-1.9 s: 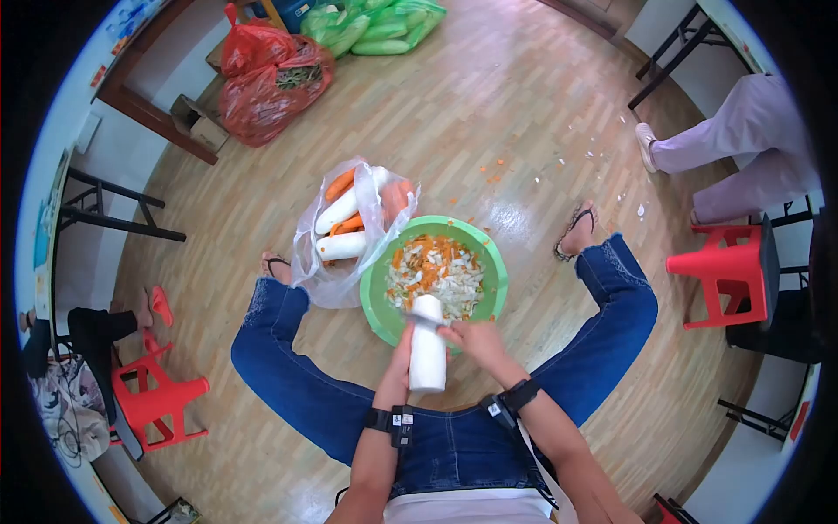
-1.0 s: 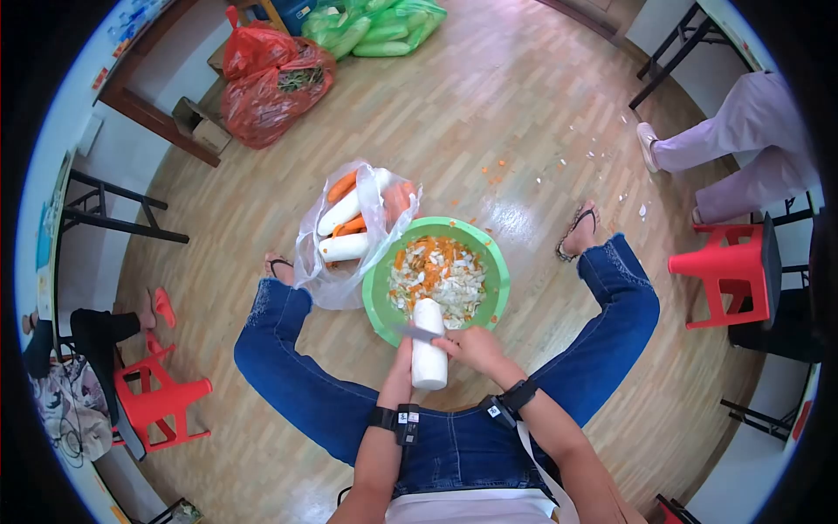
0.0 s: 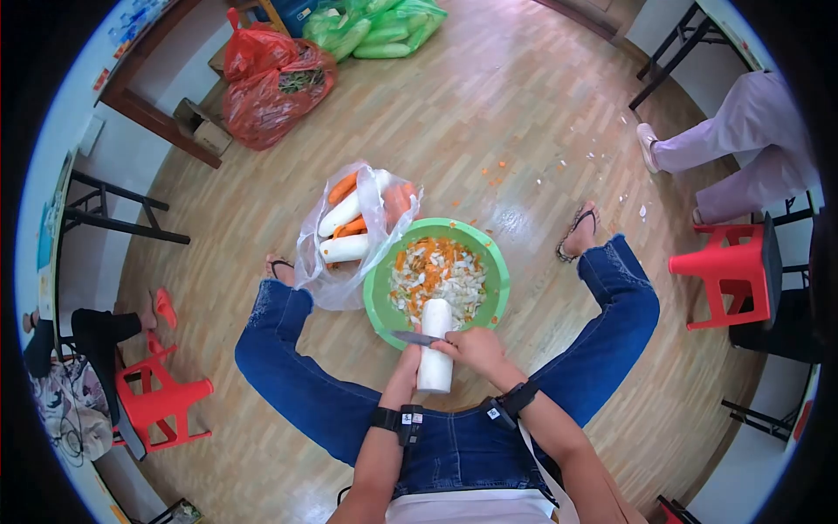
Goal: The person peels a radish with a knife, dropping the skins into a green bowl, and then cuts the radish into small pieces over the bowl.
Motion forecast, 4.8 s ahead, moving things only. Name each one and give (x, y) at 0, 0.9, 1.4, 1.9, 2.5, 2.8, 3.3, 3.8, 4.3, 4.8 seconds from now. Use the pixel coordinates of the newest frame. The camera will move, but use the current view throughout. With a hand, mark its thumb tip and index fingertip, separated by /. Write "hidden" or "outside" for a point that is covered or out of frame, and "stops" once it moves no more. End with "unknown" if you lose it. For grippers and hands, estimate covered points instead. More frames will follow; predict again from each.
small kitchen knife: (432, 342) (442, 324) (445, 320) (441, 328) (437, 343) (455, 301) (461, 297) (449, 295) (451, 297) (452, 318)
right hand: (436, 347)/(452, 349) (446, 331)/(465, 334) (452, 323)/(469, 329) (447, 334)/(463, 338) (443, 342)/(462, 348) (462, 307)/(476, 321) (461, 304)/(476, 315) (454, 302)/(470, 311) (457, 306)/(472, 316) (452, 329)/(470, 336)

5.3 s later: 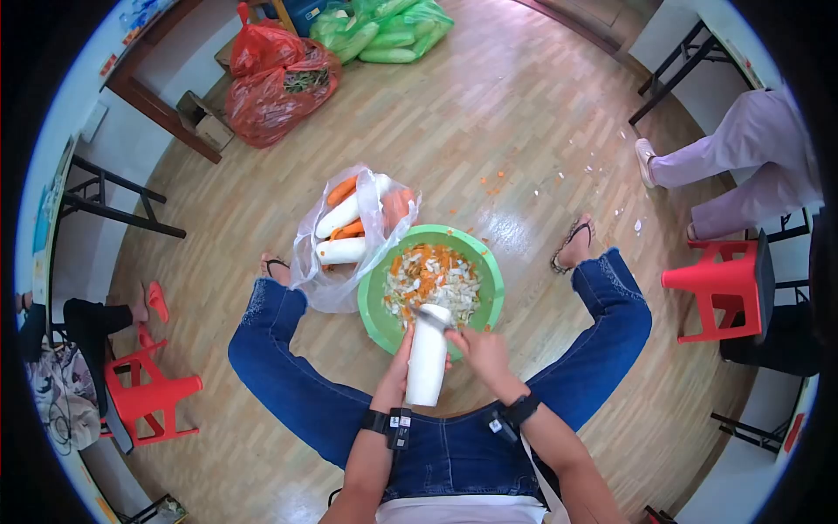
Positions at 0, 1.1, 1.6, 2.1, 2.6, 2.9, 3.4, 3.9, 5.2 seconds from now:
small kitchen knife: (444, 329) (450, 311) (449, 309) (443, 312) (437, 327) (450, 306) (449, 299) (450, 303) (449, 312)
right hand: (447, 339)/(464, 345) (456, 324)/(471, 332) (456, 321)/(470, 330) (448, 323)/(463, 331) (444, 335)/(459, 341) (457, 319)/(469, 329) (454, 310)/(466, 320) (456, 311)/(467, 321) (455, 324)/(466, 332)

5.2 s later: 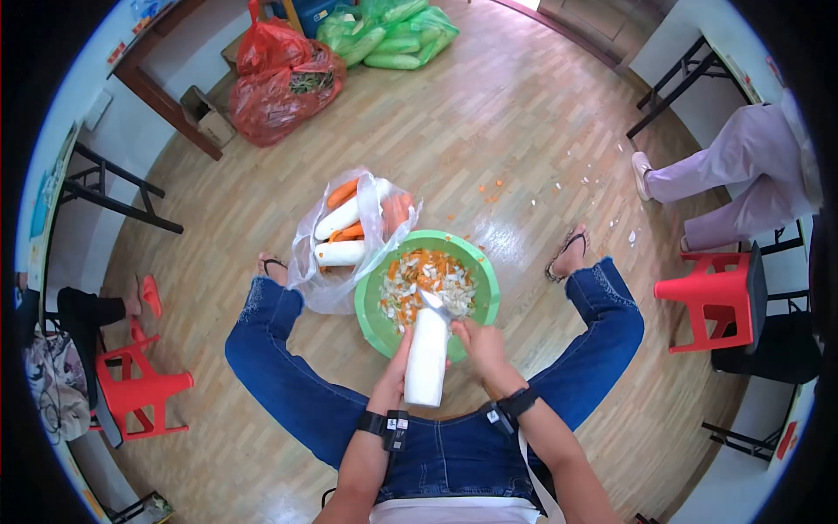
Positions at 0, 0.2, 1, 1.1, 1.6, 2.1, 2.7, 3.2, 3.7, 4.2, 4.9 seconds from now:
small kitchen knife: (448, 316) (458, 313) (459, 332) (460, 332) (452, 334) (450, 335) (446, 332) (446, 333) (456, 314) (454, 312) (452, 330)

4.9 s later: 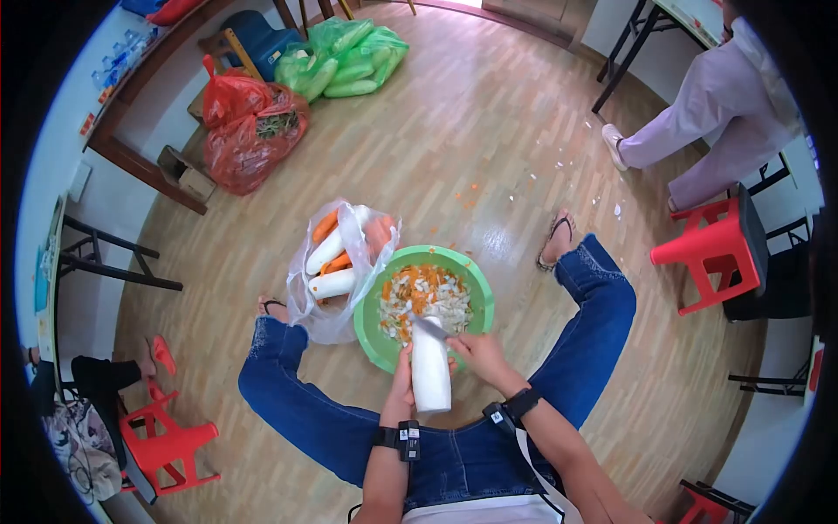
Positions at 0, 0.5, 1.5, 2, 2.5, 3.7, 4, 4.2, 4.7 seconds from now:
small kitchen knife: (445, 338) (448, 323) (448, 313) (442, 324) (444, 330) (439, 320) (442, 352) (446, 321) (456, 310)
right hand: (450, 343)/(459, 350) (452, 330)/(462, 340) (452, 322)/(461, 328) (444, 333)/(456, 340) (450, 340)/(463, 347) (445, 327)/(456, 335) (448, 360)/(466, 364) (450, 333)/(462, 342) (451, 319)/(448, 327)

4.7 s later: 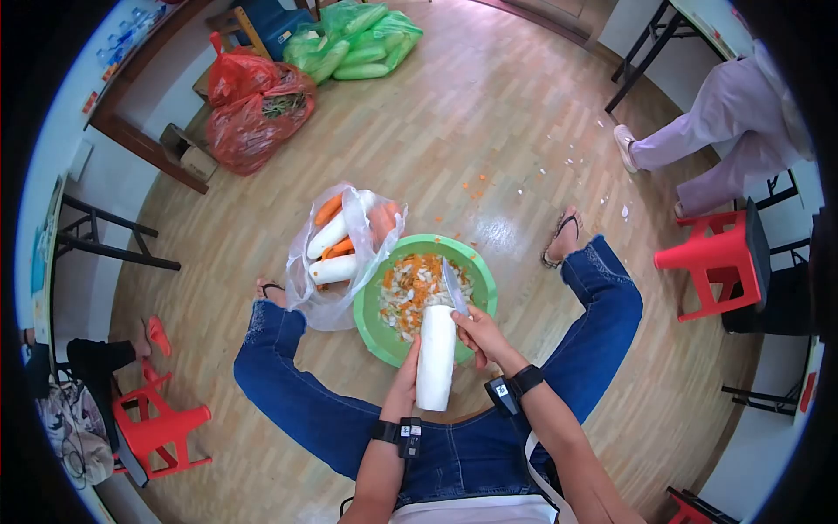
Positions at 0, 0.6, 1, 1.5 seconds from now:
small kitchen knife: (461, 304) (442, 336) (440, 341) (441, 346)
right hand: (456, 312)/(452, 321) (445, 344)/(456, 350) (445, 345)/(455, 349) (449, 349)/(461, 353)

